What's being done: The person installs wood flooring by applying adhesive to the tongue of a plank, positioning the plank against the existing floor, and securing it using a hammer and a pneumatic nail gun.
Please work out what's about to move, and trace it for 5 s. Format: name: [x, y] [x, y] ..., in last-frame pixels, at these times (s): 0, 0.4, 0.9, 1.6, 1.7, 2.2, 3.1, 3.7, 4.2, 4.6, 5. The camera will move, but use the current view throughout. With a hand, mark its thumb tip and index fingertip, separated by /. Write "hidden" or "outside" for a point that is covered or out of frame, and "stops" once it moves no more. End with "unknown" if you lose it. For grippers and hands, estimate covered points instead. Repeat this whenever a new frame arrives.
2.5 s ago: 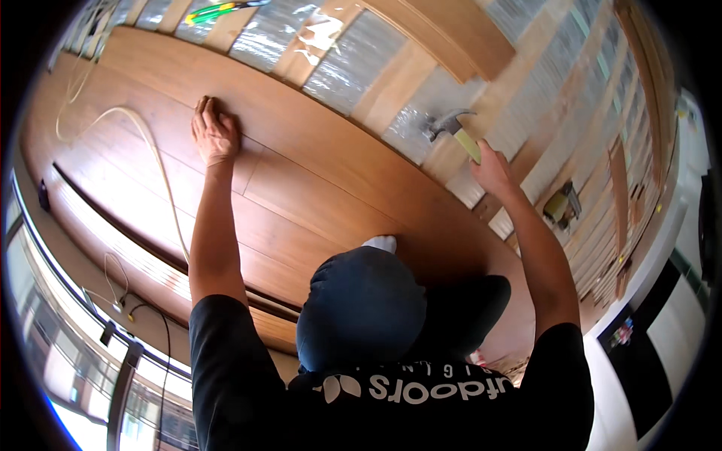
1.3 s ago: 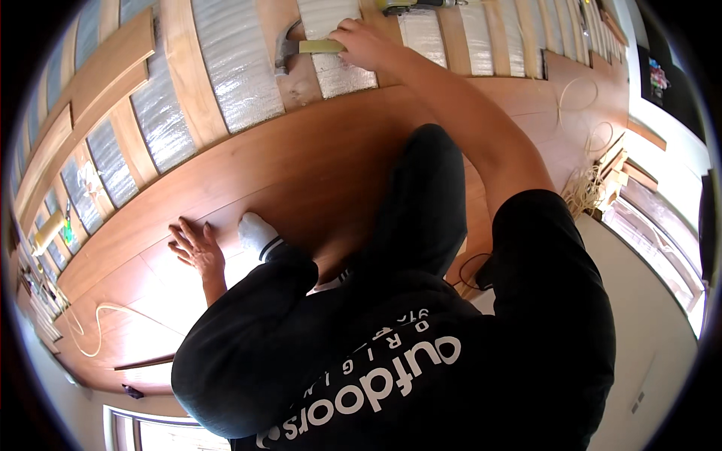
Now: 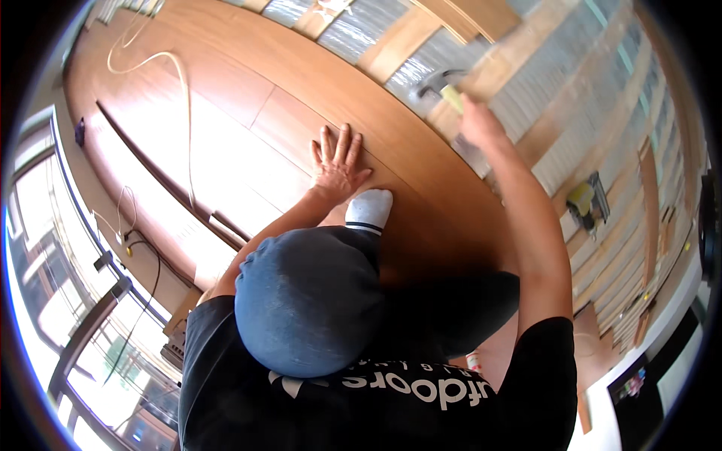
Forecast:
claw hammer with yellow-green handle: [453, 99] [437, 109] [446, 55] outside outside [161, 6] outside outside outside outside [453, 90]
left hand: [364, 176]/[351, 139] [352, 165]/[344, 131] [197, 48]/[187, 43] [201, 60]/[195, 47] [204, 59]/[197, 46] [205, 59]/[197, 45] [204, 64]/[196, 48] [207, 61]/[198, 47] [202, 62]/[194, 47] [196, 64]/[191, 52] [194, 63]/[187, 54]
right hand: [457, 119]/[461, 102] [445, 124]/[445, 100] [457, 64]/[453, 51] outside outside outside/[160, 1] outside outside outside outside [461, 105]/[464, 95]

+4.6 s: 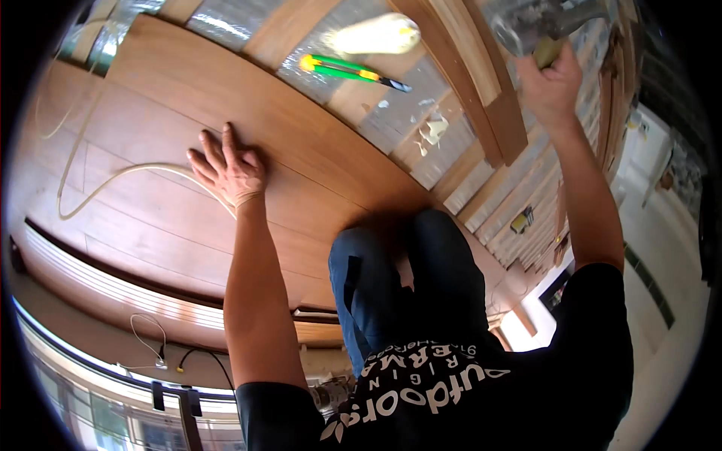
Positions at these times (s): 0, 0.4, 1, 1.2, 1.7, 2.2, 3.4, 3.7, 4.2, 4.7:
claw hammer with yellow-green handle: [547, 47] [480, 195] [483, 207] stops
yellow-green pneumatic nail gun: [521, 221] [521, 221] [521, 221] [520, 227] [512, 221] [513, 257] [197, 26] [183, 22] [182, 23] [191, 32]
left hand: [246, 148]/[230, 124] [229, 138]/[209, 118] [271, 279]/[258, 265] [290, 317]/[277, 307] [303, 337]/[291, 330] [242, 181]/[242, 168] [149, 13]/[148, 19] [149, 14]/[147, 21] [147, 15]/[147, 22] [145, 21]/[146, 28]
right hand: [508, 40]/[517, 33] [484, 209]/[484, 198] [496, 213]/[501, 204] [524, 227]/[528, 221] [508, 226]/[518, 215] [511, 268]/[513, 246] [161, 32]/[182, 32] [154, 21]/[173, 17] [147, 27]/[163, 23] [152, 35]/[174, 31]

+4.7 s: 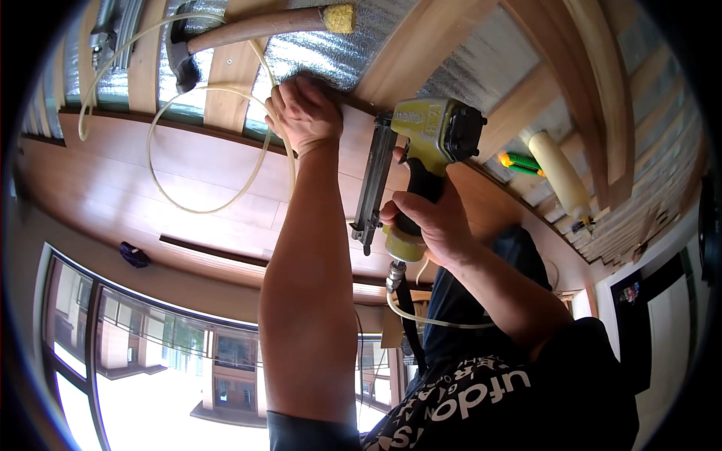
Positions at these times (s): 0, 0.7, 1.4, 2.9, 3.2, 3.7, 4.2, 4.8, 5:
yellow-green pneumatic nail gun: [420, 163] [492, 215] [495, 206] [529, 231] [530, 230] [532, 235] [532, 236] [539, 233] [544, 245]
left hand: [304, 84]/[303, 85] [296, 81]/[300, 81] [290, 78]/[291, 78] [265, 76]/[255, 79] [259, 77]/[252, 79] [246, 81]/[239, 84] [245, 79]/[236, 80] [232, 74]/[222, 76] [243, 58]/[230, 62]
right hand: [399, 195]/[401, 162] [476, 244]/[480, 201] [482, 228]/[482, 199] [525, 250]/[522, 223] [526, 247]/[521, 223] [528, 250]/[523, 224] [526, 249]/[522, 228] [531, 249]/[525, 229] [533, 258]/[532, 242]

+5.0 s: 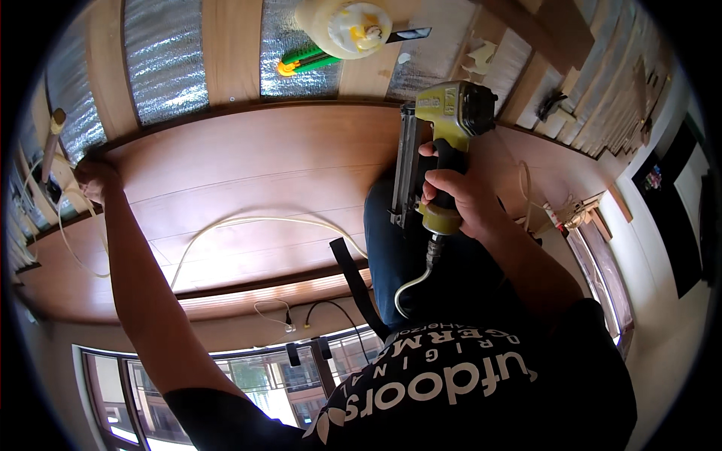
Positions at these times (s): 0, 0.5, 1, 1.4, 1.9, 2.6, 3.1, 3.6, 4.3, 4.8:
yellow-green pneumatic nail gun: [443, 144] [564, 171] [487, 138] [482, 134] [496, 137] [535, 144] [527, 144] [536, 145] [587, 163] [558, 146]
left hand: [83, 165]/[85, 170] [381, 85]/[383, 78] [411, 73]/[406, 69] [407, 74]/[405, 70] [404, 71]/[400, 67] [390, 75]/[384, 68] [383, 77]/[380, 70] [381, 76]/[377, 70] [360, 71]/[355, 62] [500, 93]/[500, 91]
right hand: [434, 175]/[428, 149] [553, 195]/[558, 164] [490, 159]/[477, 130] [482, 162]/[470, 139] [493, 163]/[485, 140] [535, 165]/[526, 141] [529, 166]/[519, 146] [536, 166]/[528, 149] [582, 179]/[582, 161] [558, 161]/[552, 145]

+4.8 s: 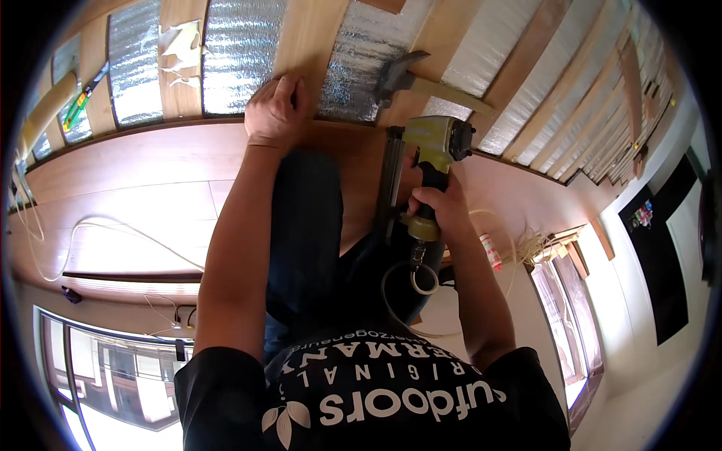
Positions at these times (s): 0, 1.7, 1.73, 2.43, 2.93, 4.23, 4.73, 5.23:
yellow-green pneumatic nail gun: [426, 163] [498, 178] [497, 178] [500, 177] [504, 180] [568, 81] stops
left hand: [299, 81]/[299, 78] [424, 134]/[432, 127] [424, 131]/[433, 124] [419, 133]/[430, 124] [416, 134]/[427, 125] [407, 125]/[415, 120] [412, 124]/[417, 118] [405, 102]/[408, 96]
right hand: [418, 189]/[417, 161] [496, 199]/[493, 177] [493, 199]/[489, 176] [497, 198]/[490, 181] [502, 199]/[495, 182] [550, 117]/[564, 107] [425, 245]/[421, 249] [398, 297]/[396, 293]

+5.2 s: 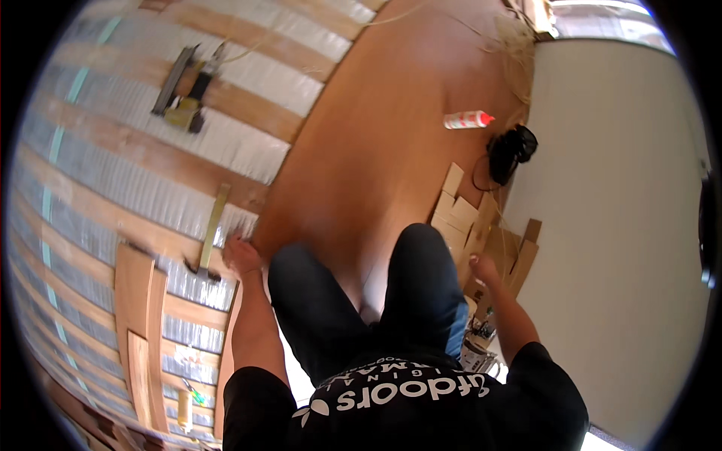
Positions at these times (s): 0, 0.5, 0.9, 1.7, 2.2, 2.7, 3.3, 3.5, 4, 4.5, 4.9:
grey smartphone: hidden hidden hidden hidden hidden hidden hidden hidden [459, 217] [469, 217] [499, 243]
left hand: [241, 240]/[239, 235] [224, 266]/[221, 261] [283, 318]/[279, 312] [413, 176]/[411, 156] [438, 179]/[437, 165] [432, 173]/[431, 163] [425, 203]/[408, 206] [431, 185]/[417, 197] [411, 170]/[400, 184] [372, 163]/[360, 167] [289, 205]/[285, 208]
right hand: [472, 260]/[470, 258] [444, 178]/[444, 173] [400, 158]/[393, 158] [443, 203]/[439, 207] [444, 193]/[445, 192] [444, 194]/[445, 193] [433, 199]/[432, 195] [441, 200]/[438, 193] [476, 222]/[470, 217] [479, 229]/[468, 214] [511, 241]/[509, 240]

